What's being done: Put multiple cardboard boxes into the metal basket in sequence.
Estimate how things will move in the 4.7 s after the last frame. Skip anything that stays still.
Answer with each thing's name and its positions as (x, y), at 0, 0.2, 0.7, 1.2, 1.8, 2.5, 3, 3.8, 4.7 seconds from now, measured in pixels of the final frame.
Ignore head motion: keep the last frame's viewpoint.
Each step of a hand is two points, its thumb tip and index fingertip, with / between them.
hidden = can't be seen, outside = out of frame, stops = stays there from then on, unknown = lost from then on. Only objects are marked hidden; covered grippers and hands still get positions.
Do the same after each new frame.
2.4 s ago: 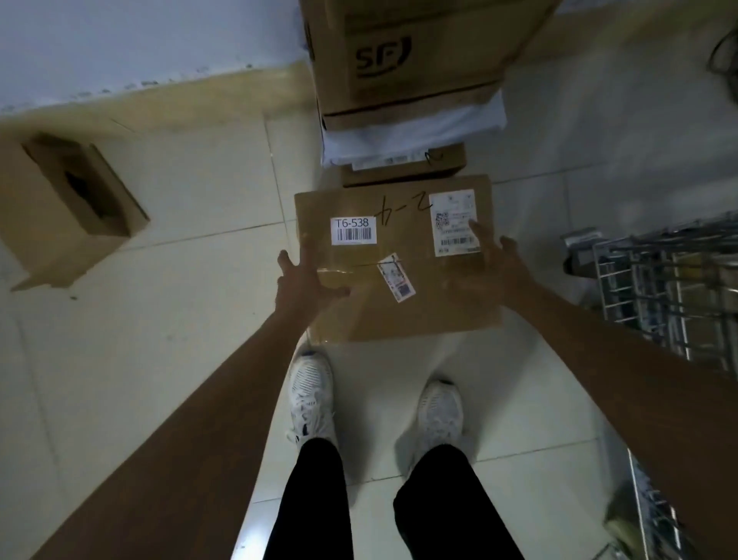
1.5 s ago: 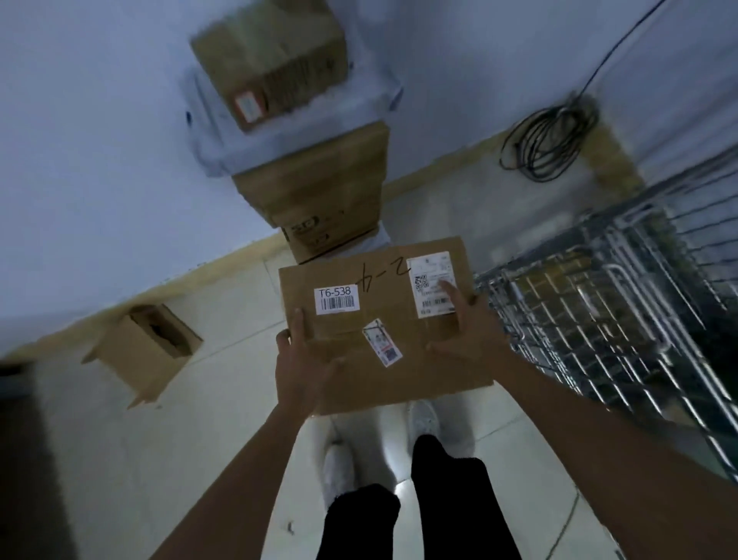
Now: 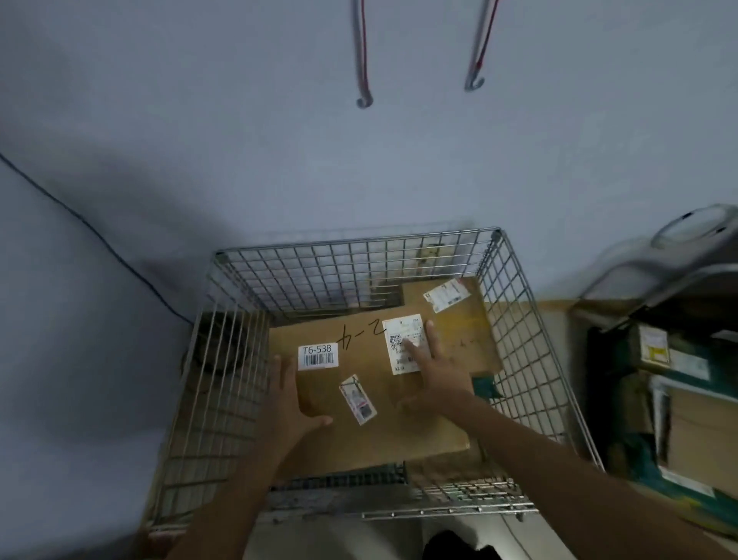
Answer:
large cardboard box marked 2-4: (367, 390) (372, 407) (447, 340) (457, 325) (458, 313) stops
left hand: (335, 418)/(288, 353) (345, 422)/(306, 360) (421, 302)/(421, 273) (452, 277)/(462, 258) (420, 300)/(422, 288) (105, 523)/(81, 509) outside outside outside
right hand: (398, 401)/(406, 331) (400, 415)/(417, 353) (445, 362)/(491, 347) (452, 346)/(490, 340) (462, 355)/(503, 345) (232, 470)/(247, 393) outside outside outside

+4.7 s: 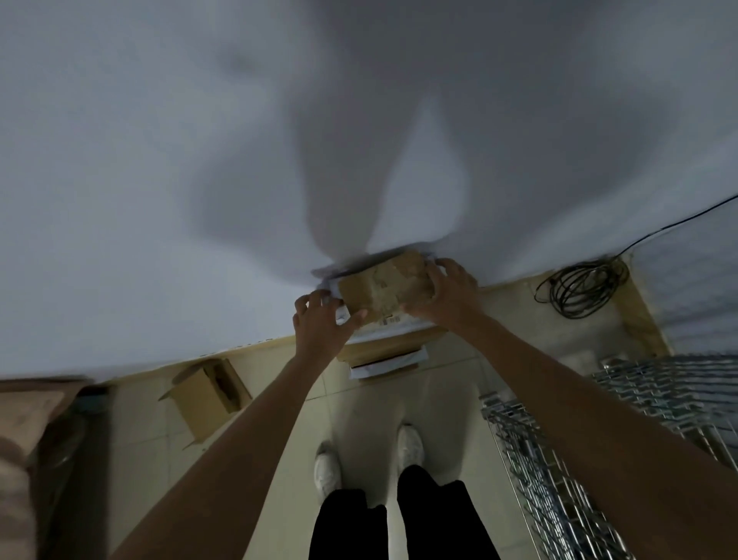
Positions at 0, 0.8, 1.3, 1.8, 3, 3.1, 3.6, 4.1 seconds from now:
small taped cardboard box: (385, 286) (355, 302) (712, 474) outside outside outside outside outside
left hand: (364, 312)/(341, 305) (285, 341)/(268, 325) (573, 386)/(546, 303) outside outside outside outside outside
right hand: (400, 307)/(424, 262) (364, 342)/(355, 284) (667, 472)/outside outside outside outside outside outside

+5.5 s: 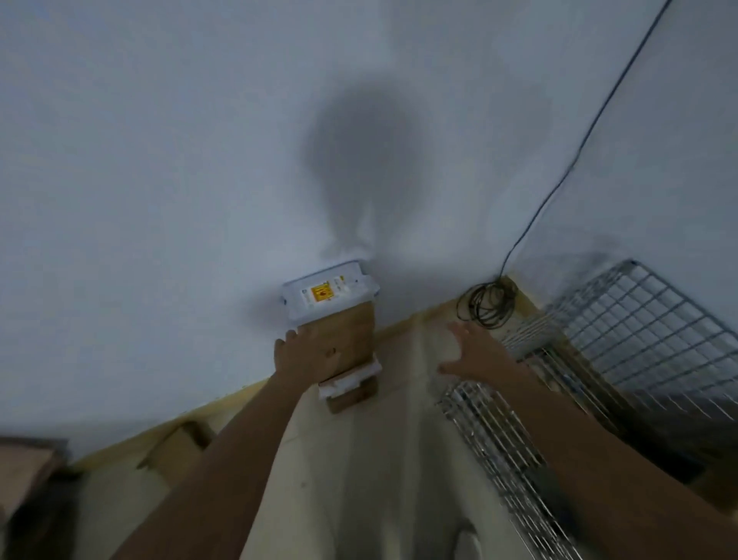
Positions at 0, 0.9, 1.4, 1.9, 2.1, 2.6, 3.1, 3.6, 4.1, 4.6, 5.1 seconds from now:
white parcel with yellow sticker: (330, 291) (330, 291) (330, 294) (330, 281) (350, 271) (545, 304) outside outside outside outside outside
left hand: (339, 349)/(319, 335) (319, 318)/(303, 287) (324, 320)/(310, 288) (325, 308)/(319, 272) (343, 297)/(344, 256) (503, 326)/(550, 278) outside outside outside outside outside
right hand: (433, 369)/(448, 325) (358, 302)/(344, 271) (353, 309)/(337, 279) (350, 299)/(333, 267) (372, 291)/(360, 253) (550, 356)/(573, 283) outside outside outside outside outside

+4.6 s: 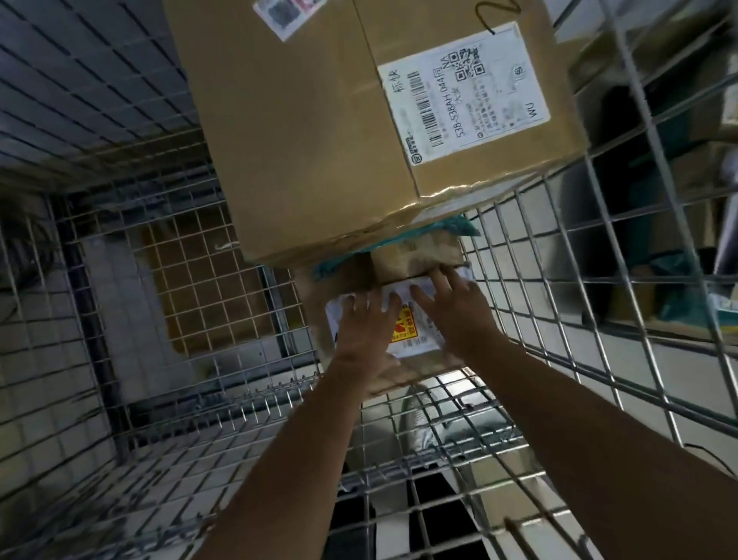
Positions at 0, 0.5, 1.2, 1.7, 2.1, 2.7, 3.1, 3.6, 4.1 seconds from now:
white parcel with yellow sticker: (401, 319) (402, 320) (405, 388) stops
left hand: (397, 383)/(385, 308) (394, 377)/(378, 328) unknown
right hand: (456, 357)/(433, 305) (447, 353)/(425, 283) unknown

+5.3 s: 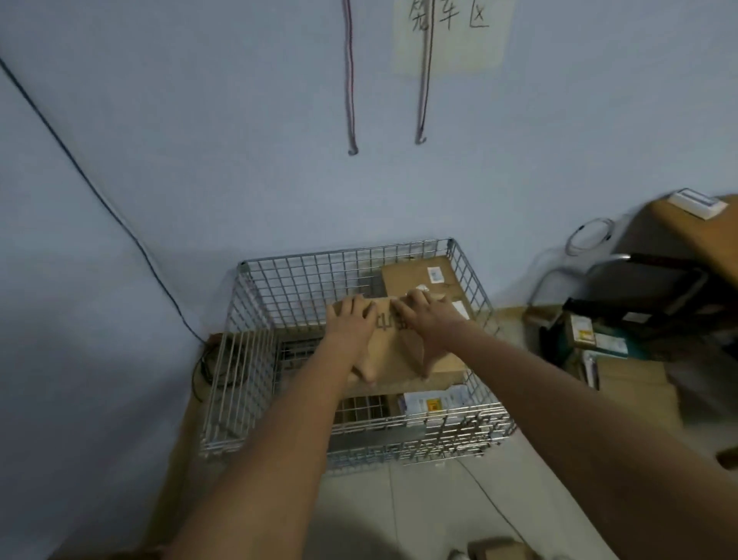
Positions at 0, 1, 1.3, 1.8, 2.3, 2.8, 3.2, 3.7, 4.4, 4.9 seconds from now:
cardboard box with printed Chinese characters: (394, 343) (448, 376) (447, 390) (444, 389) (450, 408) (449, 408) (444, 398) (454, 417) stops
left hand: (374, 380)/(373, 297) (432, 397)/(437, 352) (440, 414)/(438, 369) (444, 413)/(433, 369) (444, 429)/(437, 396) (440, 432)/(438, 386) (431, 372)/(420, 377) (432, 391)/(430, 398) (433, 388)/(433, 397) (449, 382)/(440, 388)
right hand: (420, 359)/(396, 295) (464, 395)/(450, 347) (463, 402)/(450, 361) (469, 400)/(456, 377) (476, 417)/(456, 390) (466, 421)/(446, 383) (460, 405)/(445, 373) (459, 403)/(442, 379) (445, 395)/(445, 387) (444, 395)/(444, 388)

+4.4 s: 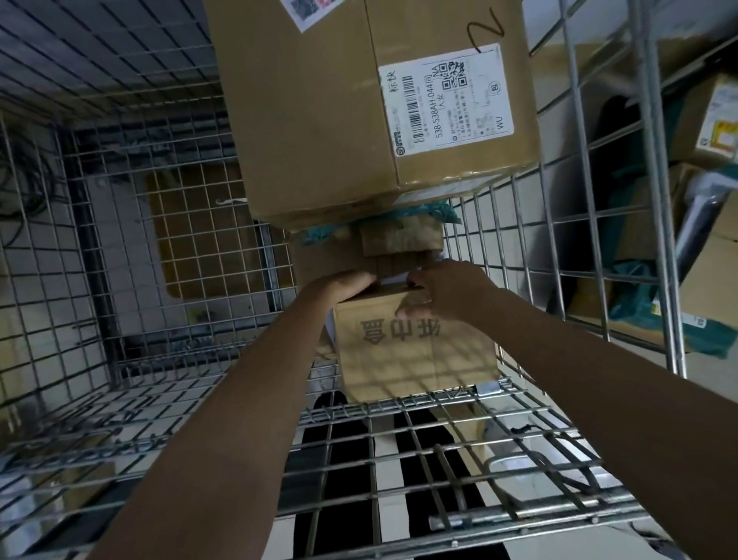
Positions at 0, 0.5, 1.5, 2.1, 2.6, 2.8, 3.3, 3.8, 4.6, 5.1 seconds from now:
cardboard box with printed Chinese characters: (415, 344) (419, 342) (418, 391) hidden hidden hidden hidden hidden hidden hidden
left hand: (378, 275)/(376, 294) (412, 264)/(394, 265) (239, 420)/(231, 469) unknown
right hand: (397, 314)/(403, 280) (395, 313)/(401, 279) (415, 433)/(427, 355) unknown

